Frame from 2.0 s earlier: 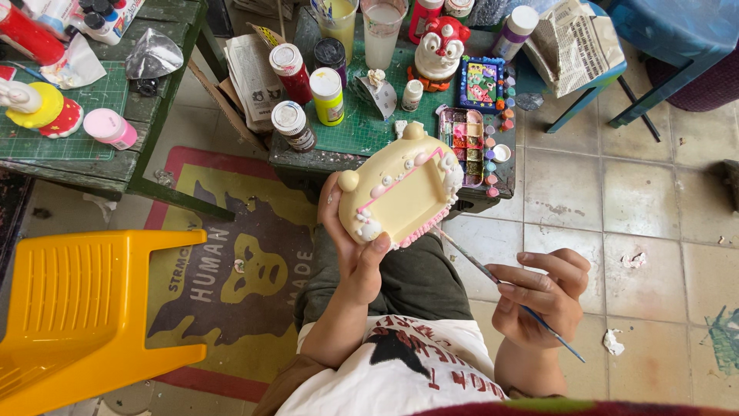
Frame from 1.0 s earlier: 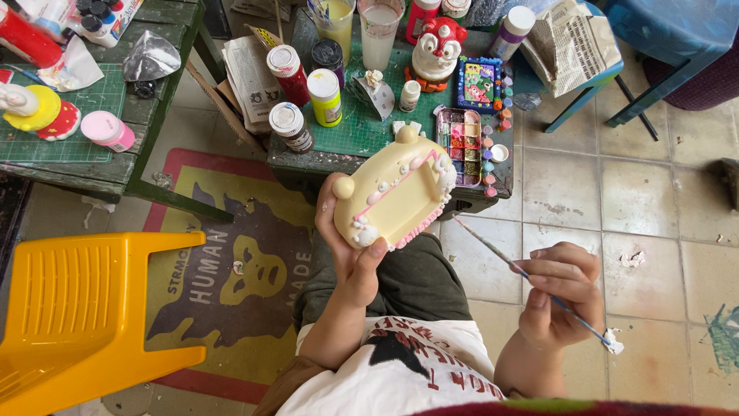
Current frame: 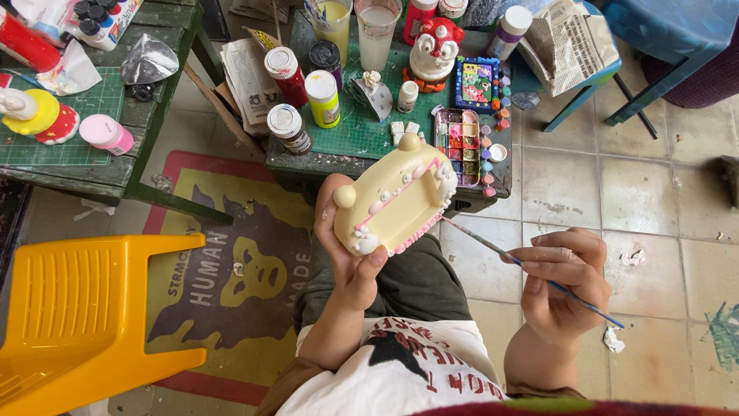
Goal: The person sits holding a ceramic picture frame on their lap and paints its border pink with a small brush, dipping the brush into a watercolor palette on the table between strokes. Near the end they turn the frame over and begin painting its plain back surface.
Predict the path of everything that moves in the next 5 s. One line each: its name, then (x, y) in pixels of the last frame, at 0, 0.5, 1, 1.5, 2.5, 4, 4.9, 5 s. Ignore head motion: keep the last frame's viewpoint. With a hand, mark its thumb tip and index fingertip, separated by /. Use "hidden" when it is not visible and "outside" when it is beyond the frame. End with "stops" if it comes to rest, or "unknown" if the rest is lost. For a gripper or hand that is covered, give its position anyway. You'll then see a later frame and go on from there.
cream ceramic picture frame with ears: (395, 198) (396, 198) (396, 197) (394, 195) (388, 191) (384, 182) stops
thin blue-handled paintbrush: (532, 272) (533, 272) (541, 269) (544, 263) (555, 264) (526, 259) (523, 261) (523, 264)
left hand: (378, 251)/(334, 201) (381, 252)/(337, 201) (381, 250)/(336, 201) (374, 246)/(331, 194) (360, 234)/(327, 176) (348, 214)/(324, 160) stops
right hand: (528, 263)/(533, 265) (523, 263)/(529, 264) (532, 259)/(537, 260) (540, 255)/(543, 257) (555, 259)/(558, 257) (524, 253)/(528, 255) (526, 256)/(529, 260) (524, 261)/(528, 262)

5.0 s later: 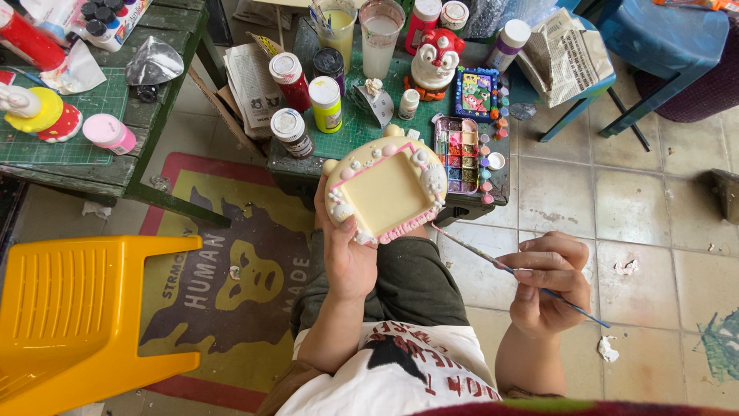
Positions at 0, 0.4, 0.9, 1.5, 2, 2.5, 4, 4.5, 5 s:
cream ceramic picture frame with ears: (386, 190) (386, 189) (390, 185) (387, 183) (383, 187) (384, 188) (393, 187) (398, 191) (402, 174)
thin blue-handled paintbrush: (520, 275) (514, 273) (526, 268) (510, 260) (500, 269) (508, 264) (508, 285) (491, 299) (541, 252)
left hand: (349, 219)/(330, 167) (351, 220)/(329, 168) (351, 206)/(346, 167) (349, 207)/(346, 170) (351, 215)/(332, 171) (352, 218)/(331, 174) (362, 220)/(336, 171) (372, 228)/(339, 180) (361, 187)/(353, 142)
right hand: (521, 272)/(524, 273) (511, 264)/(515, 267) (536, 272)/(538, 265) (508, 253)/(511, 254) (498, 261)/(502, 264) (505, 259)/(505, 259) (511, 281)/(513, 280) (492, 293)/(495, 296) (553, 268)/(555, 257)

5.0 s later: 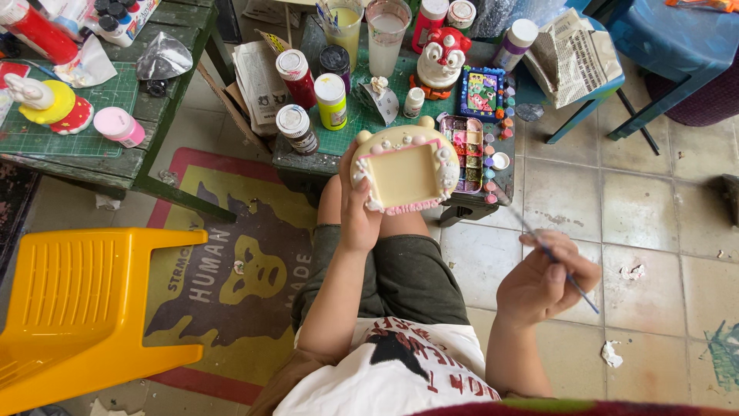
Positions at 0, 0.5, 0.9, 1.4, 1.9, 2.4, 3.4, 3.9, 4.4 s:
cream ceramic picture frame with ears: (405, 170) (409, 168) (407, 179) (423, 213) (490, 264) (488, 276) (401, 186) (377, 176) (387, 141)
thin blue-handled paintbrush: (545, 248) (508, 205) (476, 187) (471, 182) (494, 198) (506, 203) (440, 236) (465, 206) (528, 165)
left hand: (365, 181)/(358, 138) (380, 177)/(369, 141) (380, 190)/(371, 154) (409, 242)/(382, 181) (474, 324)/(482, 250) (462, 339)/(489, 272) (399, 222)/(404, 168) (317, 184)/(384, 148) (357, 128)/(404, 112)
right hand: (557, 264)/(558, 253) (484, 199)/(493, 195) (450, 192)/(466, 184) (455, 215)/(474, 200) (507, 199)/(508, 222) (517, 201)/(517, 232) (401, 231)/(419, 249) (487, 225)/(476, 206) (534, 157)/(524, 147)

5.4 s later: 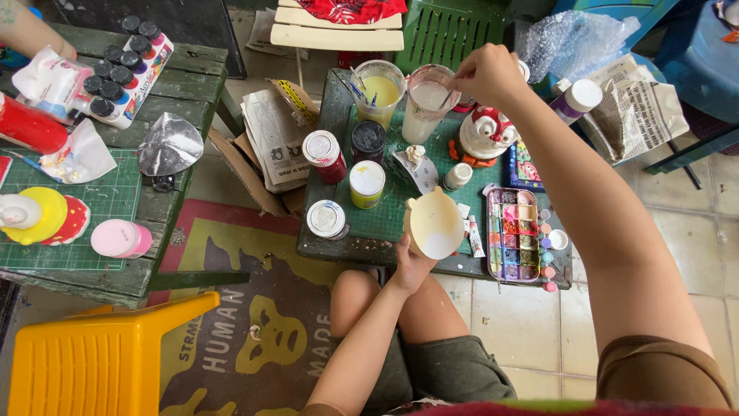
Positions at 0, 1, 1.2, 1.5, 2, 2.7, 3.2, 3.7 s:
cream ceramic picture frame with ears: (435, 224) (423, 219) (422, 218) (428, 217) (425, 216) (425, 215) (417, 212) (405, 207)
thin blue-handled paintbrush: (451, 92) (447, 98) (449, 84) (450, 83) (465, 63) (466, 63) (488, 83) (515, 107)
left hand: (403, 213)/(451, 190) (382, 211)/(430, 178) (380, 209)/(433, 177) (387, 207)/(440, 176) (383, 206)/(434, 174) (384, 202)/(441, 174) (371, 201)/(430, 169) (359, 199)/(413, 165)
right hand: (438, 62)/(447, 59) (430, 82)/(436, 77) (437, 79)/(442, 75) (439, 80)/(443, 76) (453, 37)/(461, 38) (448, 41)/(481, 53) (478, 75)/(487, 77) (516, 96)/(527, 94)

